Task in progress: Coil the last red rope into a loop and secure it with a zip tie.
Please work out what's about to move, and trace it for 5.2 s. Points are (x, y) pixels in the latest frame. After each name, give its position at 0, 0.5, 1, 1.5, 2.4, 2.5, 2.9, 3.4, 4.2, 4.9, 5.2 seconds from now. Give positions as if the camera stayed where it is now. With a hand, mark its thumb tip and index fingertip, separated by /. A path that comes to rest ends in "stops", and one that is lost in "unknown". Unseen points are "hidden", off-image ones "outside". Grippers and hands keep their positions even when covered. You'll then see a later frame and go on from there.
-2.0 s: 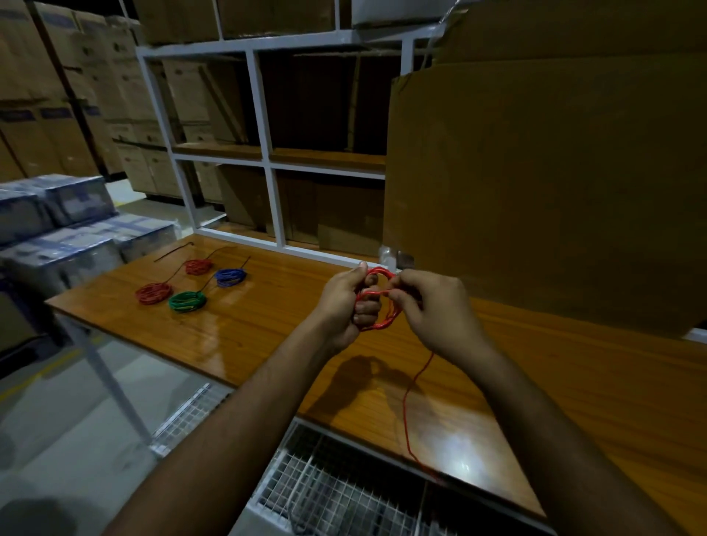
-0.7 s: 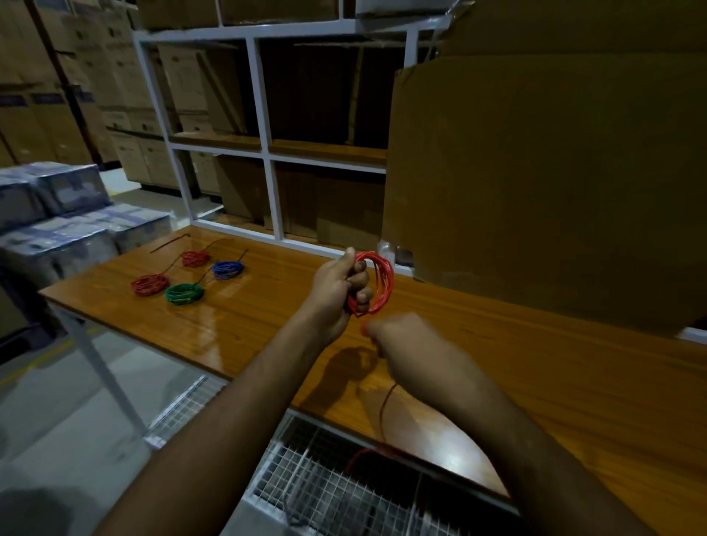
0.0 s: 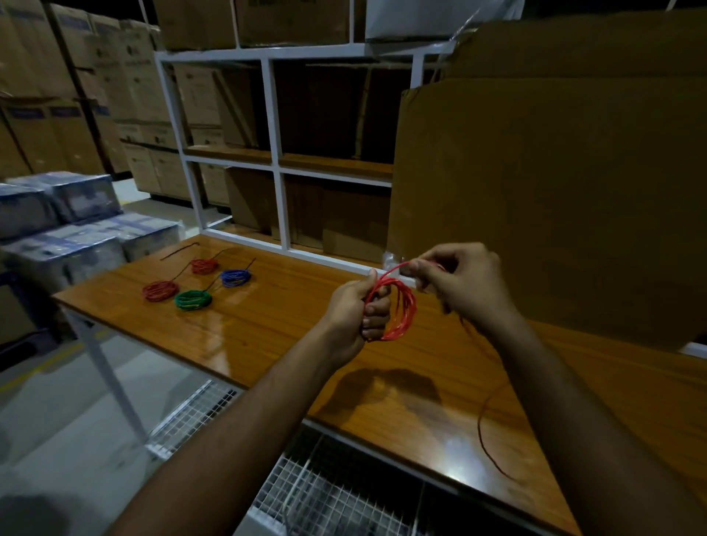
red rope coil: (390, 308) (369, 281) (374, 291) (374, 306) (358, 290) (361, 286) (374, 288) (386, 295) (396, 330) (380, 358) (352, 370)
left hand: (372, 272)/(384, 296) (344, 249)/(352, 268) (355, 259)/(368, 277) (359, 271)/(368, 291) (335, 263)/(343, 277) (338, 262)/(348, 275) (349, 265)/(361, 277) (363, 272)/(374, 286) (370, 304)/(387, 317) (359, 324)/(370, 344) (330, 340)/(339, 359)
right hand: (413, 261)/(413, 268) (416, 322)/(405, 327) (385, 324)/(375, 311) (403, 320)/(390, 325) (422, 325)/(412, 310) (409, 337)/(406, 321) (392, 341)/(391, 321) (373, 337)/(370, 334) (403, 313)/(401, 316) (395, 328)/(385, 323) (363, 341)/(358, 340)

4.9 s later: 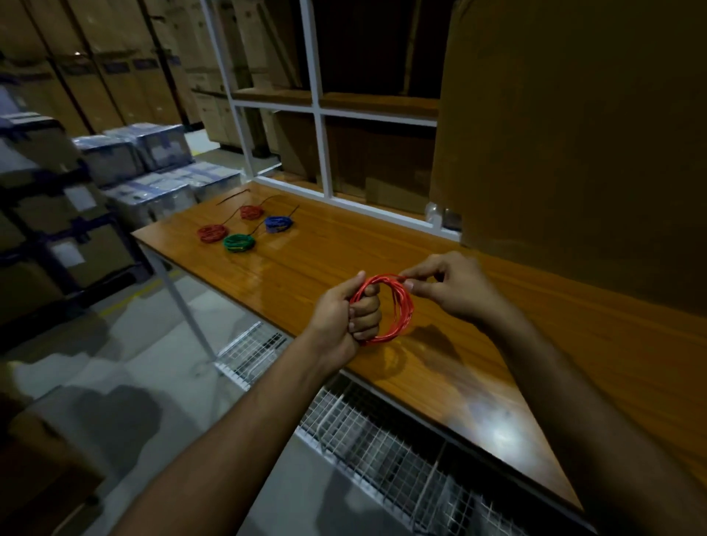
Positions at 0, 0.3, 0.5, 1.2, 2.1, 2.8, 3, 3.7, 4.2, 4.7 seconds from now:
red rope coil: (382, 308) (355, 318) (315, 309) (179, 263) (166, 218) (153, 218) (157, 217) (152, 217) (152, 221) (150, 225)
black zip tie: (232, 196) (232, 196) (232, 196) (232, 196) (232, 196) (232, 196) (232, 196) (232, 196) (232, 196) (196, 219)
left hand: (364, 273)/(370, 293) (336, 286)/(340, 305) (293, 281)/(297, 298) (166, 245)/(164, 259) (150, 204)/(162, 211) (137, 207)/(149, 209) (145, 204)/(146, 212) (139, 211)/(140, 212) (140, 212)/(140, 214) (138, 215)/(133, 218)
right hand: (403, 280)/(393, 274) (370, 291)/(367, 289) (329, 287)/(321, 285) (183, 251)/(174, 258) (167, 203)/(169, 214) (153, 201)/(154, 212) (152, 202)/(157, 213) (208, 210)/(220, 201) (208, 209)/(218, 199) (189, 210)/(188, 209)

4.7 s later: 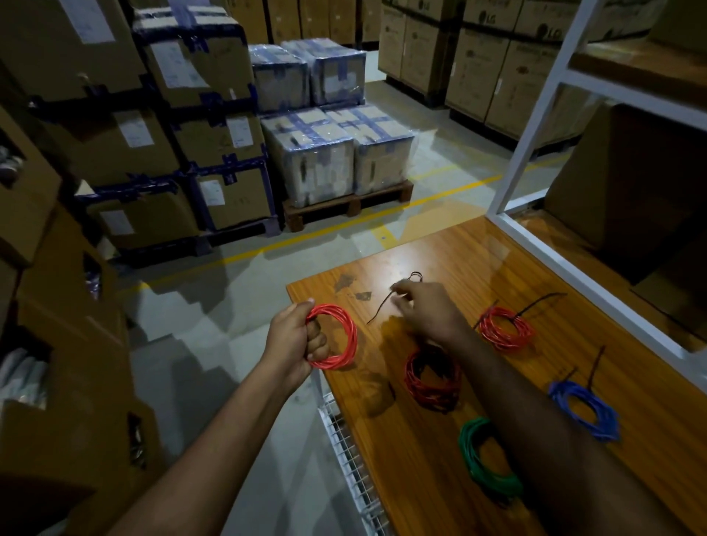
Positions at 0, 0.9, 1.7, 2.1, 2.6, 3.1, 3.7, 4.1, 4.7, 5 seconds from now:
red rope coil: (330, 337) (322, 355) (273, 407) (276, 425) (270, 430) (273, 432) (293, 463) (289, 463) (282, 461) (282, 463)
black zip tie: (391, 293) (347, 300) (307, 321) (285, 336) (252, 382) (265, 443) (299, 439) (295, 441) (288, 435) (288, 436)
left hand: (312, 303)/(306, 317) (302, 308)/(292, 330) (252, 353)/(234, 383) (264, 368)/(279, 377) (254, 377)/(250, 399) (250, 384)/(268, 391) (271, 409)/(277, 422) (267, 409)/(272, 424) (262, 405)/(265, 425) (263, 406)/(274, 425)
right hand: (395, 296)/(391, 286) (373, 271)/(367, 280) (332, 274)/(328, 289) (293, 309)/(286, 323) (270, 432)/(231, 410) (269, 519)/(259, 525) (295, 398)/(290, 392) (284, 397)/(286, 396) (277, 393)/(279, 392) (276, 398)/(278, 397)

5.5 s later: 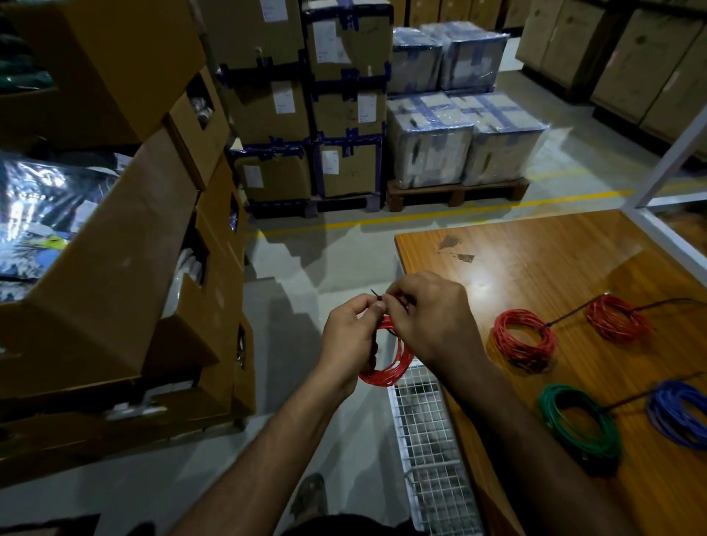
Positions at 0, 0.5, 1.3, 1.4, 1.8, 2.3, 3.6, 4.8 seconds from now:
red rope coil: (384, 350) (388, 353) (392, 342) (387, 340) (403, 360) (443, 381) (551, 451) (633, 505)
black zip tie: (387, 315) (385, 299) (388, 261) (384, 259) (410, 272) (449, 292) (620, 389) outside
left hand: (380, 301)/(393, 311) (380, 301)/(397, 311) (375, 298)/(381, 312) (369, 301)/(376, 312) (392, 318)/(391, 330) (433, 335)/(438, 348) (544, 388)/(547, 418) (627, 451)/(645, 475)
right hand: (386, 296)/(389, 298) (381, 272)/(384, 286) (388, 238)/(386, 251) (384, 238)/(385, 254) (411, 256)/(416, 277) (458, 304)/(458, 312) (554, 410)/(570, 423) (673, 509)/(675, 490)

